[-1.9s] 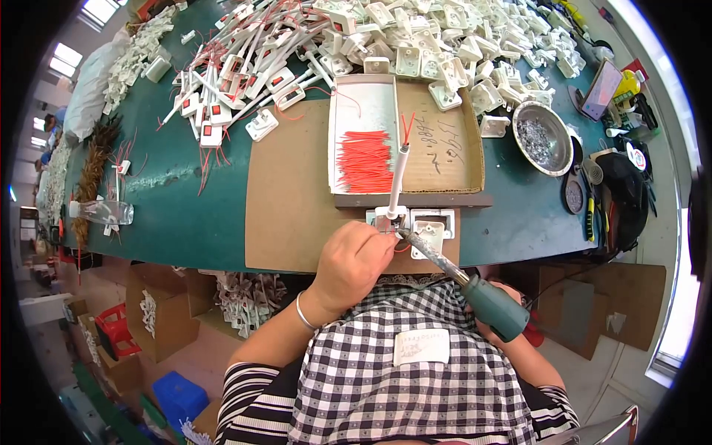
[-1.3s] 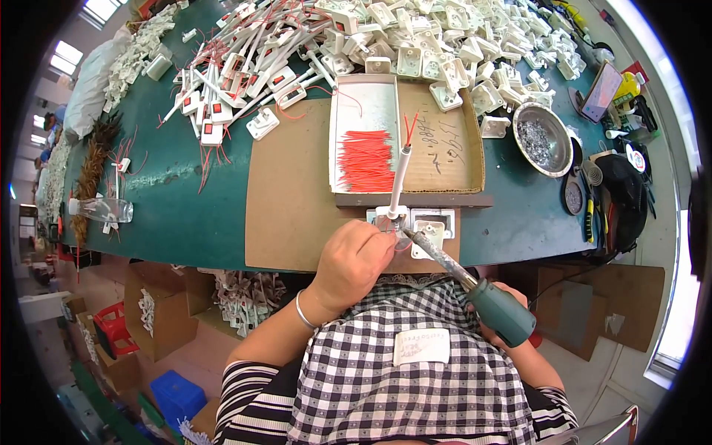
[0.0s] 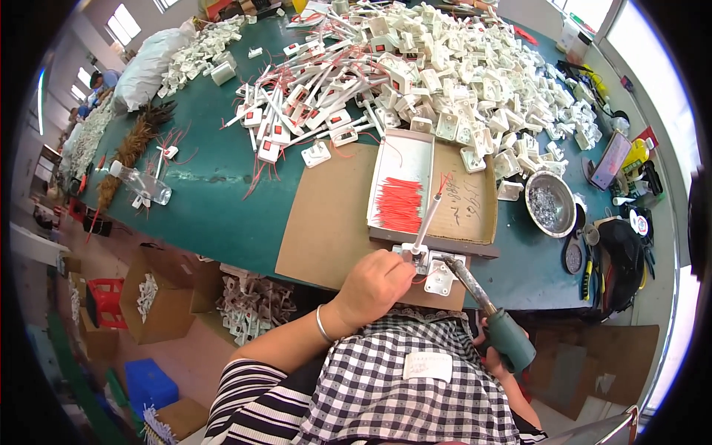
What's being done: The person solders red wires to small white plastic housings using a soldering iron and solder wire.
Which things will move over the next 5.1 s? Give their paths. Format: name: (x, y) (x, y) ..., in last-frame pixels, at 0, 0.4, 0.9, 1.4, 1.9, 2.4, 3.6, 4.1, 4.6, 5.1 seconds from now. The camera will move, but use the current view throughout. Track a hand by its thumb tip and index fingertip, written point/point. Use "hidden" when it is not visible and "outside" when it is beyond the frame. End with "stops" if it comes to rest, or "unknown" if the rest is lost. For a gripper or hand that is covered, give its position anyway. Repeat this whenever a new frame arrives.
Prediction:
green soldering gun: (500, 326) (504, 322) (513, 318) (526, 322) (519, 350) (507, 348) (505, 349) (517, 351) (547, 325) (578, 270)
white switch housing with tube: (416, 249) (416, 249) (416, 249) (417, 248) (421, 245) (423, 246) hidden (426, 246) (424, 246) (430, 253)
left hand: (409, 276)/(409, 272) (406, 279)/(407, 269) (410, 284)/(418, 276) (426, 280)/(427, 274) (430, 281)/(431, 280) (431, 278)/(433, 276) unknown
right hand: (482, 337)/(480, 336) (485, 339)/(486, 327) (501, 340)/(500, 313) (514, 345)/(508, 318) (504, 354)/(500, 349) (493, 359)/(496, 352) (489, 372)/(494, 355) (504, 359)/(507, 345) (531, 350)/(532, 321) (569, 288)/(565, 268)

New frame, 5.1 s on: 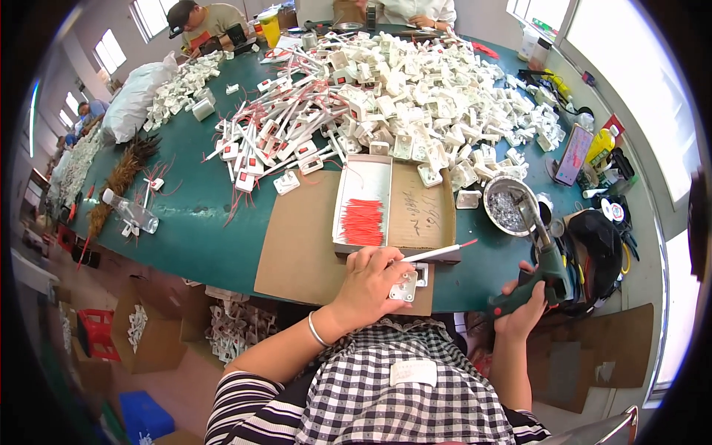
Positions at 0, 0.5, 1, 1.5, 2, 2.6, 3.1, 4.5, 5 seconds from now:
green soldering gun: (548, 263) (536, 249) (539, 256) (538, 250) stops
white switch housing with tube: (394, 264) (181, 288) hidden hidden hidden hidden hidden hidden hidden
white square plastic housing: (404, 286) (191, 298) hidden hidden hidden hidden hidden hidden hidden
white square plastic housing: hidden hidden hidden (336, 137) (331, 265) (375, 290) (398, 284) (405, 284) (405, 284)
left hand: (406, 306)/(408, 270) (208, 302)/(182, 280) (292, 188)/(286, 165) (346, 142)/(335, 134) (326, 261)/(336, 241) (377, 316)/(377, 264) (395, 305)/(401, 265) (322, 159)/(317, 156) (326, 161)/(325, 160)
right hand: (541, 282)/(535, 263) (537, 272)/(525, 252) (536, 275)/(526, 255) (535, 272)/(525, 254) stops

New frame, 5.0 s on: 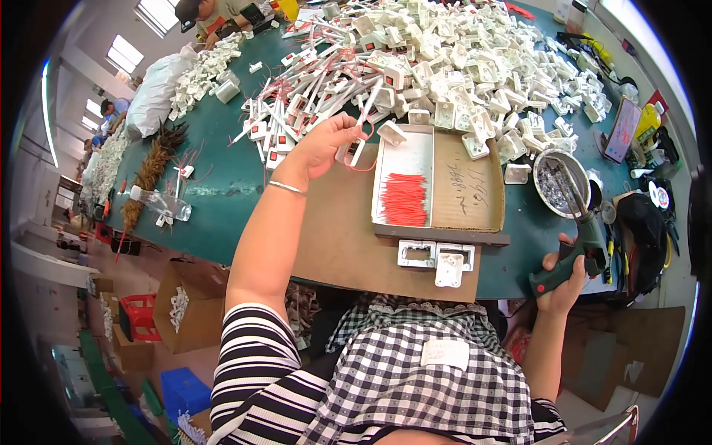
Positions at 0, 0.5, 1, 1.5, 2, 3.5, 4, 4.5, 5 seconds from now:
white switch housing with tube: (354, 142) (299, 162) (362, 227) (414, 238) (423, 244) (417, 242) stops
left hand: (363, 133)/(362, 132) (286, 176)/(284, 165) (355, 210)/(357, 192) (419, 238)/(416, 219) (425, 246)/(425, 230) (408, 266)/(416, 263) (397, 264)/(402, 262) (395, 283)/(399, 268) (408, 269)/(417, 268)

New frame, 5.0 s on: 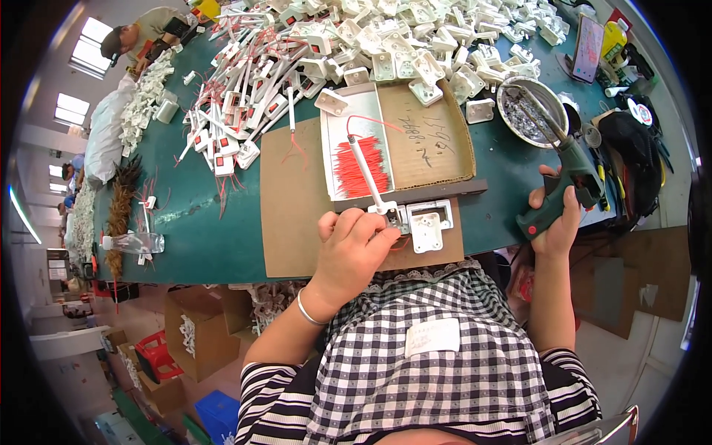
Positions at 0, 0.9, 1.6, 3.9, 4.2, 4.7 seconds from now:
green soldering gun: (573, 158) (535, 267) (506, 278) (554, 229) (553, 227) (544, 249)
left hand: (385, 241)/(393, 238) (391, 235)/(389, 234) (391, 235)/(387, 237) (369, 150)/(366, 142) (367, 147)/(367, 147) (351, 202)/(349, 198)
right hand: (569, 187)/(560, 164) (522, 305)/(509, 265) (491, 296)/(495, 286) (546, 257)/(530, 235) (542, 259)/(529, 235) (539, 280)/(520, 250)

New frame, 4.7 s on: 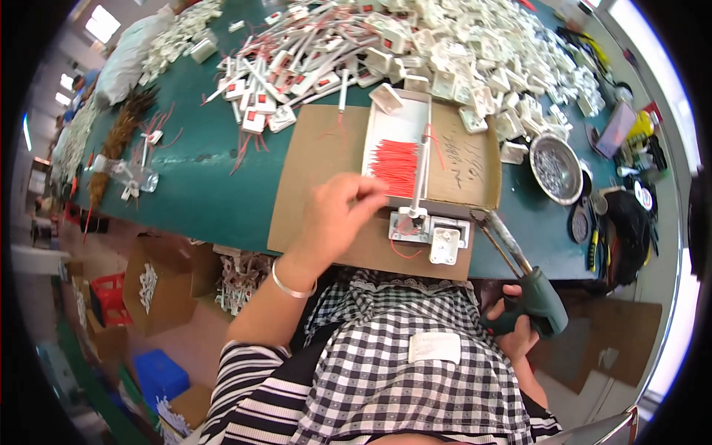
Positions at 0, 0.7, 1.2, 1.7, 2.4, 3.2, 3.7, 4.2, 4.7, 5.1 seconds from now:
green soldering gun: (536, 289) (500, 309) (498, 306) (503, 311) (542, 244) (527, 318) (511, 319) (504, 312) (499, 310) (498, 311)
short red wire: (390, 194) (414, 235) (415, 235) (416, 235) hidden hidden hidden hidden hidden hidden
left hand: (382, 198)/(381, 194) (403, 244)/(398, 243) (403, 245)/(398, 245) (404, 242)/(400, 244) (419, 236)/(416, 233) (423, 252)/(425, 247) stops
right hand: (528, 315)/(514, 285) (479, 318)/(480, 311) (481, 316)/(480, 307) (482, 318)/(485, 309) (488, 263)/(486, 250) (511, 330)/(502, 312) (496, 329)/(492, 315) (494, 320)/(488, 311) stops

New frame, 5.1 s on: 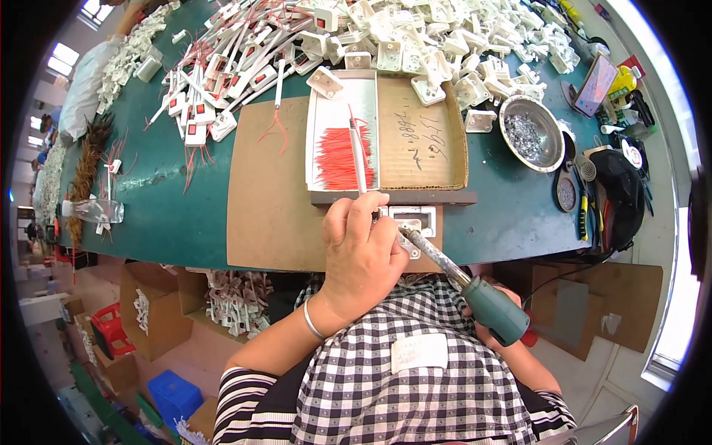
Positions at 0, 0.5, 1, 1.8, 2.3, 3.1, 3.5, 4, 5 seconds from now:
green soldering gun: (482, 296) (482, 297) (481, 295) (493, 296) (502, 294) (493, 298) stops
right hand: (474, 308)/(471, 301) (471, 310)/(470, 303) (466, 309)/(469, 301) (479, 306)/(474, 287) (478, 305)/(475, 302) (482, 319)/(477, 308) (482, 322)/(479, 310) (482, 326)/(482, 309) (482, 324)/(485, 307)

